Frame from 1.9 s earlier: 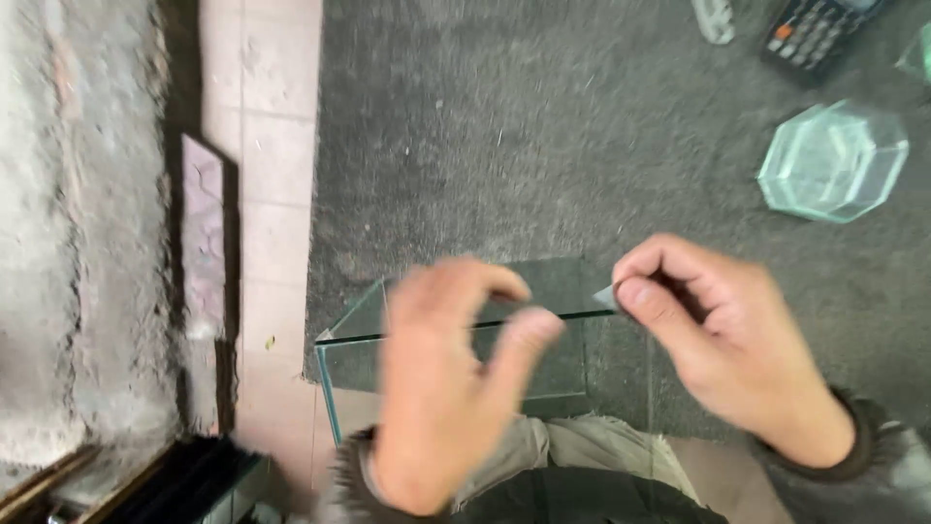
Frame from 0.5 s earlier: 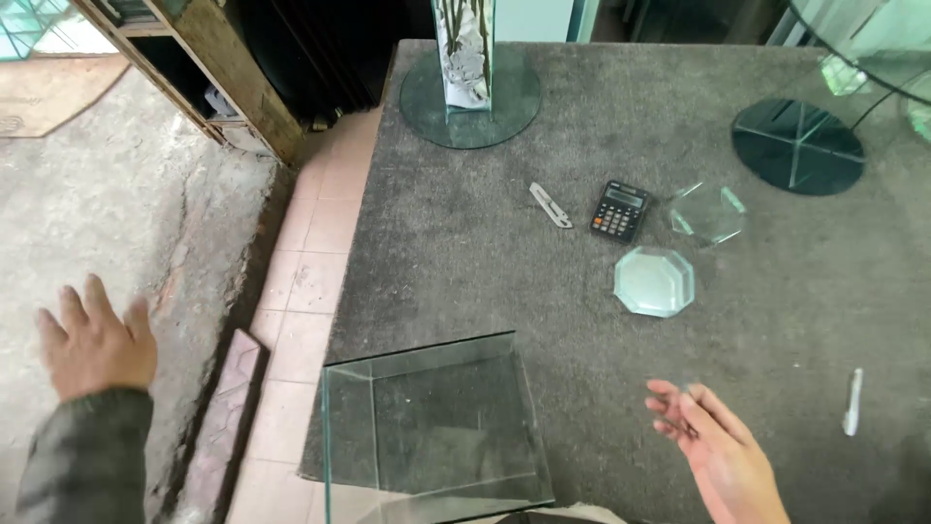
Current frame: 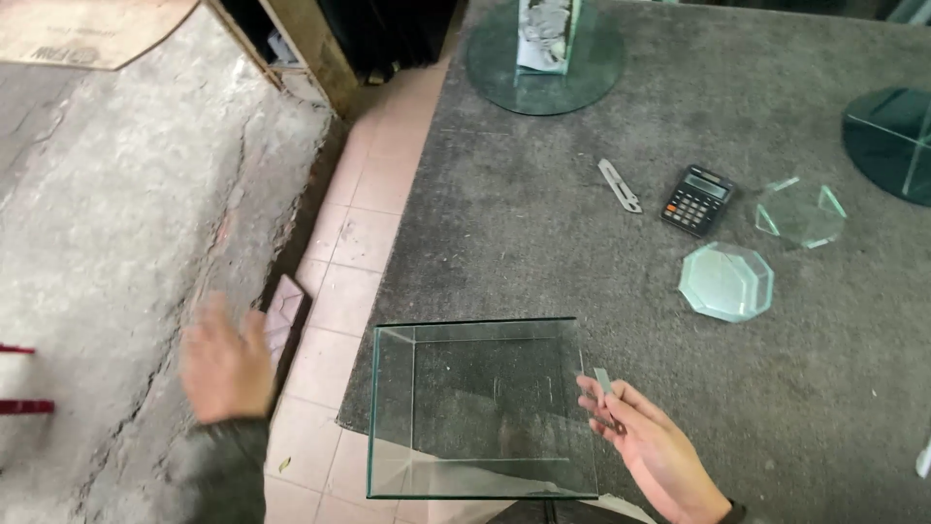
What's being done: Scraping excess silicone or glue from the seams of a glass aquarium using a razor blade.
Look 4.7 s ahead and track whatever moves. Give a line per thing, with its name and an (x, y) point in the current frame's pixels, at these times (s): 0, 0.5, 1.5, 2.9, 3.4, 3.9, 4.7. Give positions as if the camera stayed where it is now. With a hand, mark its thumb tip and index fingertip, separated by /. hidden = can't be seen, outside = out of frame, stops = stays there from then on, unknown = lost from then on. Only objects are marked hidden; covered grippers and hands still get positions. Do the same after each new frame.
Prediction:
rectangular glass aquarium: (480, 408) (470, 397) (460, 396) (445, 374) (443, 368) (443, 363) (442, 357)
razor blade: (605, 384) (563, 412) (580, 327) hidden hidden hidden hidden
left hand: (266, 323)/(231, 307) (401, 316)/(382, 304) (531, 368)/(511, 329) (527, 353)/(516, 322) stops
right hand: (610, 390)/(617, 414) (567, 425)/(563, 420) (584, 325)/(583, 336) (542, 316)/(544, 322) (546, 316)/(550, 324) (555, 320)/(556, 328) (565, 322)/(565, 330)

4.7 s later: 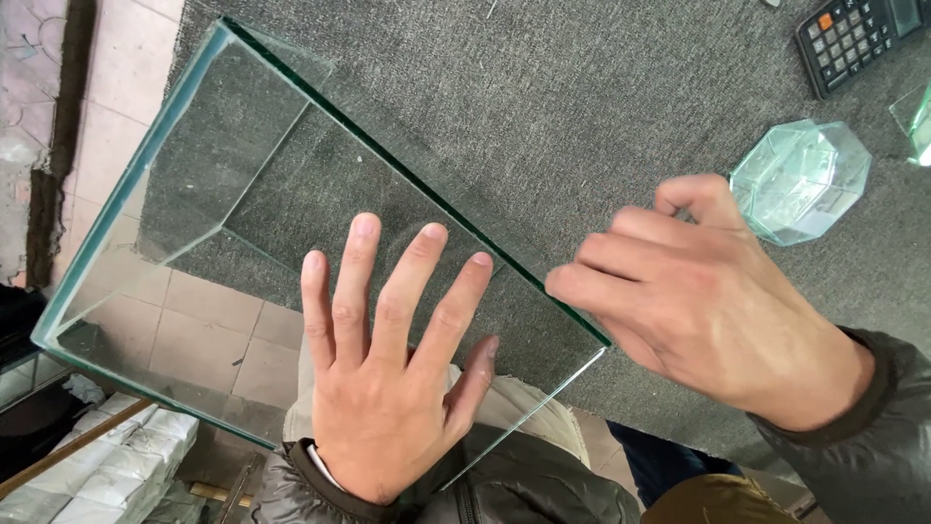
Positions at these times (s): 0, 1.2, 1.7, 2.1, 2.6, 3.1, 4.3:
rectangular glass aquarium: (313, 262) (328, 264) (377, 286) (377, 286) (387, 276) (360, 268) (320, 295)
razor blade: hidden hidden (661, 208) (644, 239) (588, 287) (522, 344) (489, 228)
left hand: (493, 327)/(483, 260) (490, 327)/(484, 259) outside/(124, 24) (240, 51)/(345, 55) (408, 253)/(355, 161) (543, 355)/(495, 356) (215, 119)/(196, 88)
right hand: (584, 272)/(581, 297) (566, 249)/(566, 281) (677, 204)/(663, 223) (656, 239)/(648, 251) (559, 241)/(565, 249) (559, 339)/(543, 360) (521, 191)/(506, 230)

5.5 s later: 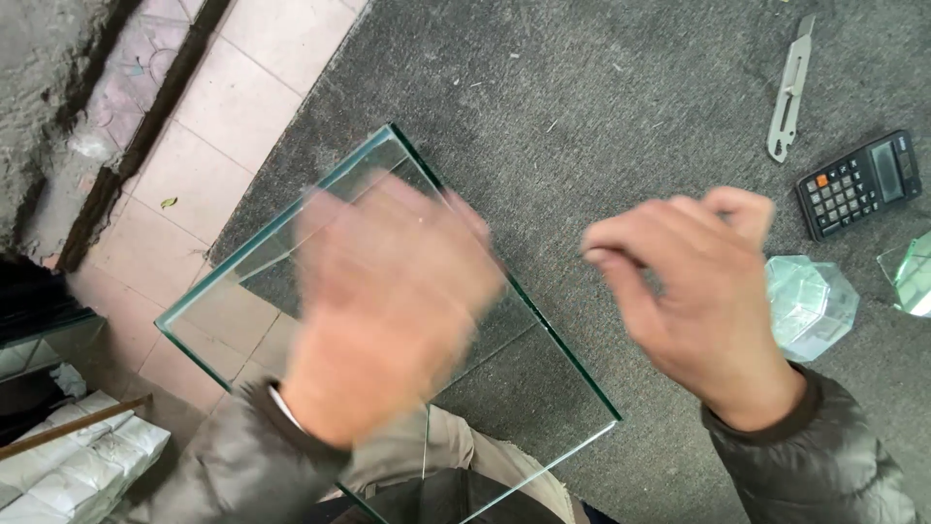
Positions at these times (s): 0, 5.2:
left hand: (444, 304)/(479, 253) (335, 229)/(357, 161)
right hand: (589, 241)/(587, 263) outside

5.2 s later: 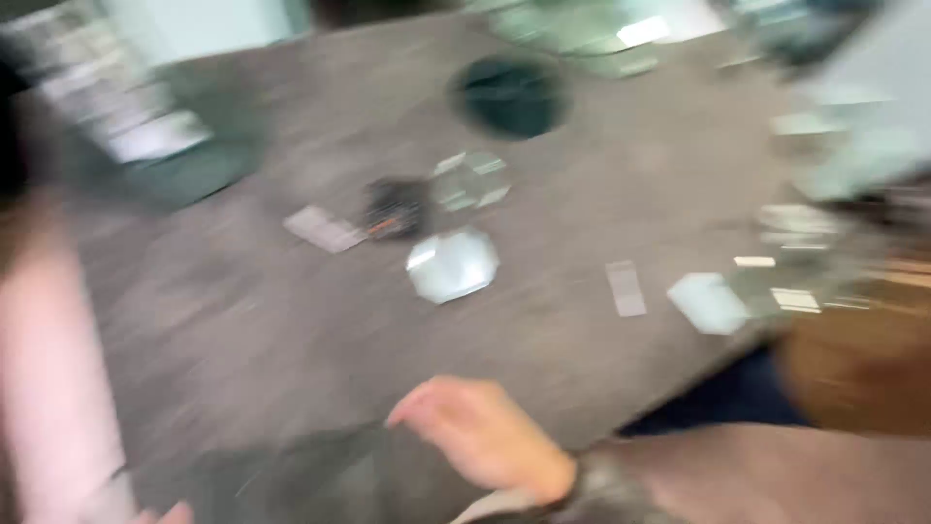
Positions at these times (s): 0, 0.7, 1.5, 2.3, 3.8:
rectangular glass aquarium: (276, 480) (276, 480) outside outside outside
razor blade: hidden hidden (281, 423) hidden (372, 375)
left hand: outside/(185, 508) outside (142, 512)/(78, 507) (140, 516)/(78, 507) (372, 510)/(394, 483)
right hand: (412, 408)/(394, 423) (407, 387)/(390, 410) (278, 418)/(287, 421) (283, 423)/(290, 425) (373, 369)/(377, 375)

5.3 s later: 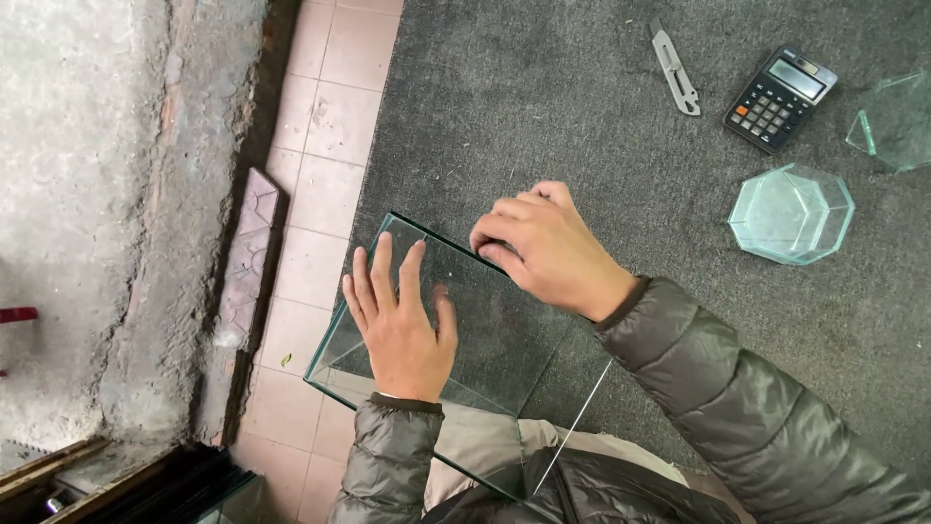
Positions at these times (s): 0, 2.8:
rectangular glass aquarium: (458, 354) outside
left hand: (436, 291)/(421, 246) (471, 500)/(480, 389)
right hand: (477, 247)/(483, 250) (853, 322)/(867, 158)

